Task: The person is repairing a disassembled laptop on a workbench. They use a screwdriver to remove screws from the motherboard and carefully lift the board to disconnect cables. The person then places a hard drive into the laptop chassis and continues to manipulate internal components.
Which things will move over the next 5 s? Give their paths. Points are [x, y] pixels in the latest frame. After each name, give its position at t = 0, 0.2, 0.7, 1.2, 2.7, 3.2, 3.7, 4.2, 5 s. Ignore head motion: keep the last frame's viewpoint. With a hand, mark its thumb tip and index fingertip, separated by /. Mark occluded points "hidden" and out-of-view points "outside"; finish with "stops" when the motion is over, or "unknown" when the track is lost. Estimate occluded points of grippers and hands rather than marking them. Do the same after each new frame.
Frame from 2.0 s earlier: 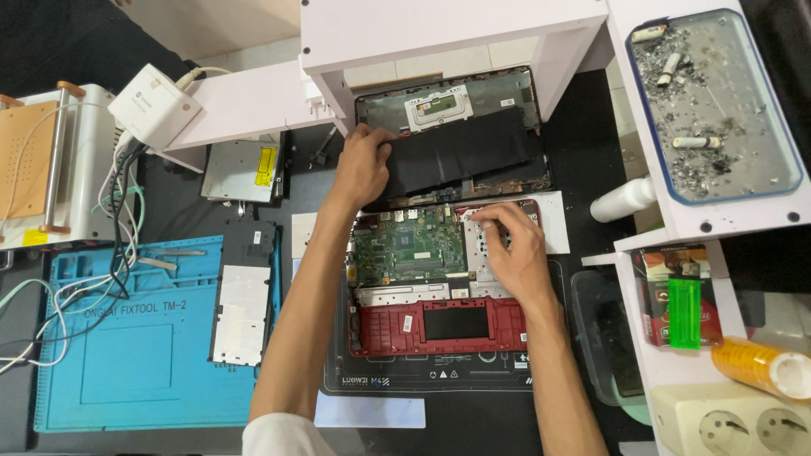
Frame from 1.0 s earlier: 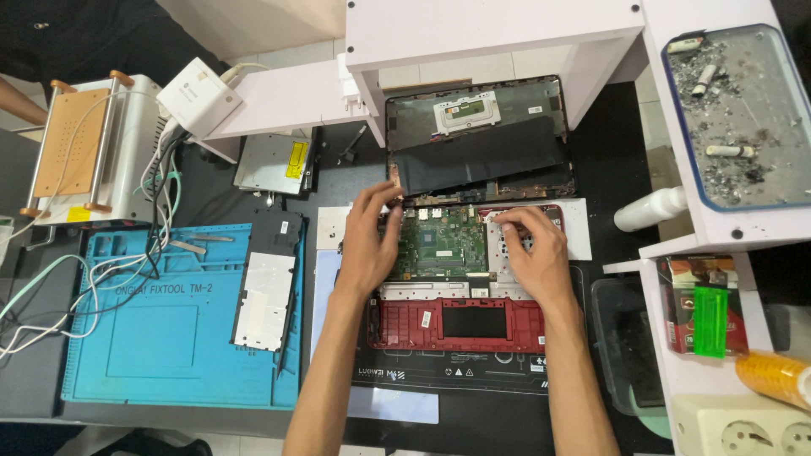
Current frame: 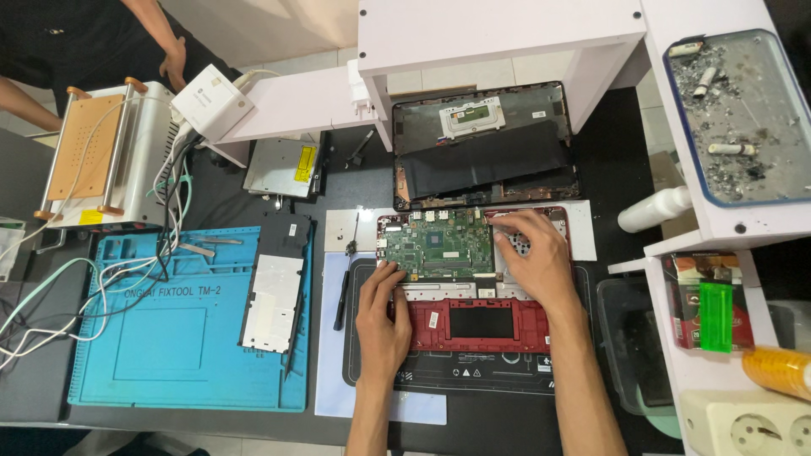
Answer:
silver touchpad module: [471, 117] [471, 117] [471, 117] [471, 117] [480, 102] [463, 274] [446, 400] [455, 397] [473, 327]
left hand: [398, 290]/[402, 274] [399, 289]/[403, 271] [401, 286]/[404, 270] [402, 266]/[404, 252] [452, 107]/[453, 95] [438, 265]/[442, 255] [417, 380]/[429, 367] [423, 378]/[433, 373] [431, 343]/[442, 347]
right hand: [498, 238]/[495, 221] [492, 244]/[490, 215] [491, 243]/[489, 225] [492, 244]/[488, 229] [505, 233]/[504, 211] [493, 274]/[486, 248] [496, 362]/[492, 340] [495, 362]/[494, 341] [502, 374]/[497, 351]

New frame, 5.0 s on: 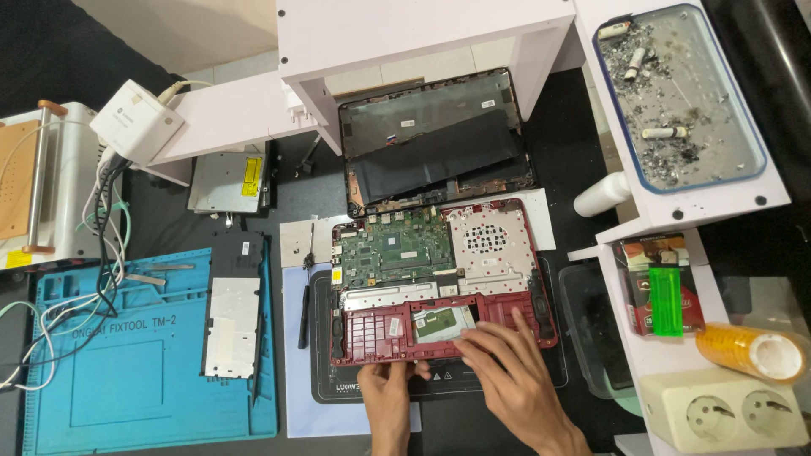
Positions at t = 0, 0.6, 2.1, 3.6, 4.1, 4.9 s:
right hand: [473, 369]/[465, 347] [517, 359]/[499, 348] [495, 353]/[483, 313] [487, 350]/[482, 313] stops

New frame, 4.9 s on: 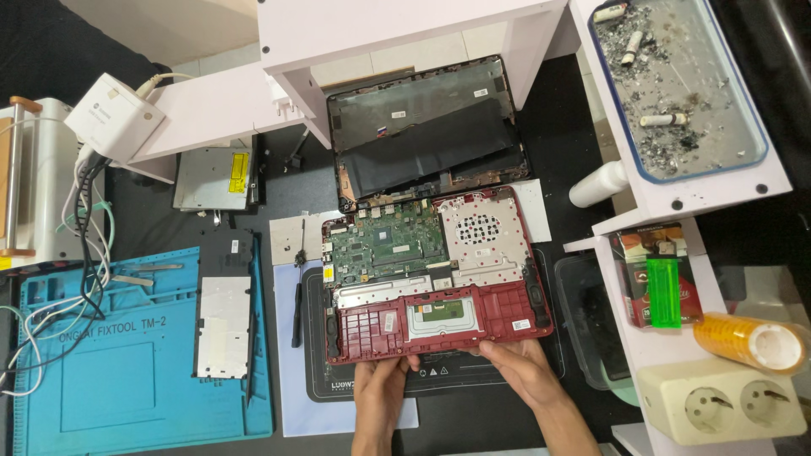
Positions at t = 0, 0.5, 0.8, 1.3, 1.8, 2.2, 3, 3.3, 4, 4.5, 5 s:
left hand: [391, 351]/[402, 344] [396, 355]/[403, 346] [395, 354]/[403, 347] [400, 360]/[402, 336] [393, 348]/[404, 343] [393, 347]/[405, 346] [442, 356]/[442, 323] [439, 355]/[444, 321] [443, 354]/[445, 323] [443, 353]/[443, 323] [438, 351]/[436, 323]
right hand: [487, 345]/[477, 314] [486, 345]/[473, 315] [485, 345]/[473, 312] [485, 344]/[475, 310] [484, 344]/[468, 320] [474, 343]/[451, 325] [470, 340]/[450, 327] [472, 345]/[454, 322] [481, 379]/[477, 365] [465, 350]/[464, 326] [464, 351]/[467, 330]

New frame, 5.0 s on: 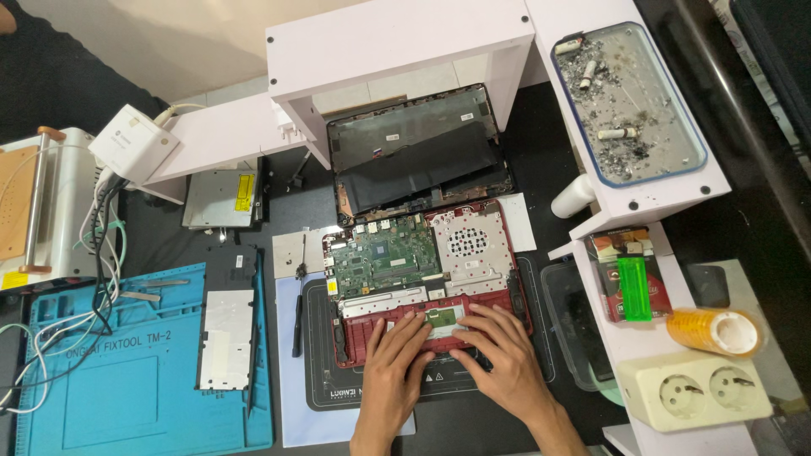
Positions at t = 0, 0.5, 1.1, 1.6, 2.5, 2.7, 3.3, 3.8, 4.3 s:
black laptop bottom cover: [419, 155] [419, 155] [419, 155] [419, 155] [423, 147] [424, 146] [424, 132] [419, 131] [414, 137]
left hand: [430, 354]/[428, 326] [434, 354]/[435, 324] [436, 356]/[439, 324] [438, 355]/[440, 325] [357, 217]/[345, 201] [357, 218]/[347, 202] [359, 215]/[348, 199] [356, 210]/[344, 191] [330, 265]/[322, 244]
right hand: [456, 354]/[458, 333] [457, 356]/[463, 338] [461, 355]/[467, 336] [461, 354]/[468, 335] [500, 190]/[524, 159] [503, 182]/[524, 161] [502, 162]/[522, 147] [496, 173]/[510, 151] [510, 220]/[519, 194]

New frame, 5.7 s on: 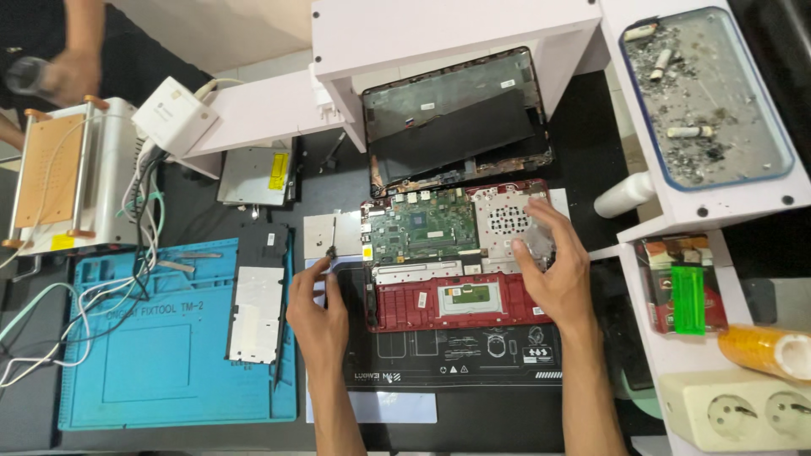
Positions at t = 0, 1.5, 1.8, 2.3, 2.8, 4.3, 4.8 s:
black screwdriver: [328, 272] [428, 237] [420, 207] [411, 200] [407, 200] [393, 201] [388, 197]
left hand: [331, 276]/[327, 259] [406, 237]/[402, 229] [408, 209]/[404, 201] [399, 203]/[397, 200] [394, 204]/[394, 201] [385, 207]/[380, 198] [365, 206]/[356, 202]
right hand: [516, 241]/[527, 210] [501, 226]/[501, 213] [502, 203]/[505, 190] [475, 203]/[477, 185] [472, 208]/[476, 187] [477, 207]/[480, 194] [497, 194]/[497, 185]

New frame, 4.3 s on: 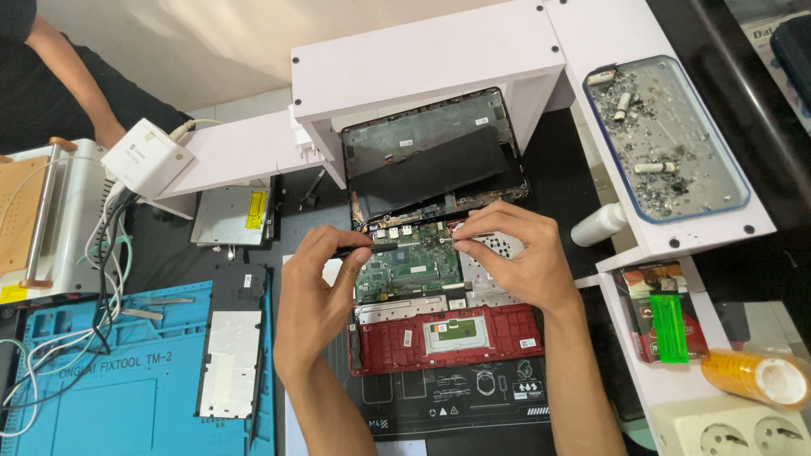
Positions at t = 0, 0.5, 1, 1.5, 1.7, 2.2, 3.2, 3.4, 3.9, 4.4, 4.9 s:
black screwdriver: [380, 247] [371, 245] [374, 245] [371, 248] [373, 247] [371, 263] [409, 311] hidden hidden hidden [409, 296]
left hand: [370, 248]/[365, 239] [349, 248]/[341, 243] [348, 248]/[342, 241] [348, 249]/[342, 243] [347, 248]/[344, 243] [350, 264]/[343, 257] [387, 333]/[399, 316] [387, 345]/[400, 313] [409, 340]/[416, 320] [415, 347]/[425, 322] [387, 307]/[385, 290]
right hand: [459, 245]/[461, 234] [478, 233]/[478, 224] [479, 230]/[484, 228] [472, 239]/[478, 231] [472, 239]/[479, 230] [460, 252]/[464, 240] [443, 332]/[415, 236] [442, 332]/[415, 235] [440, 334]/[415, 235] [440, 330]/[414, 235] [454, 309]/[428, 236]

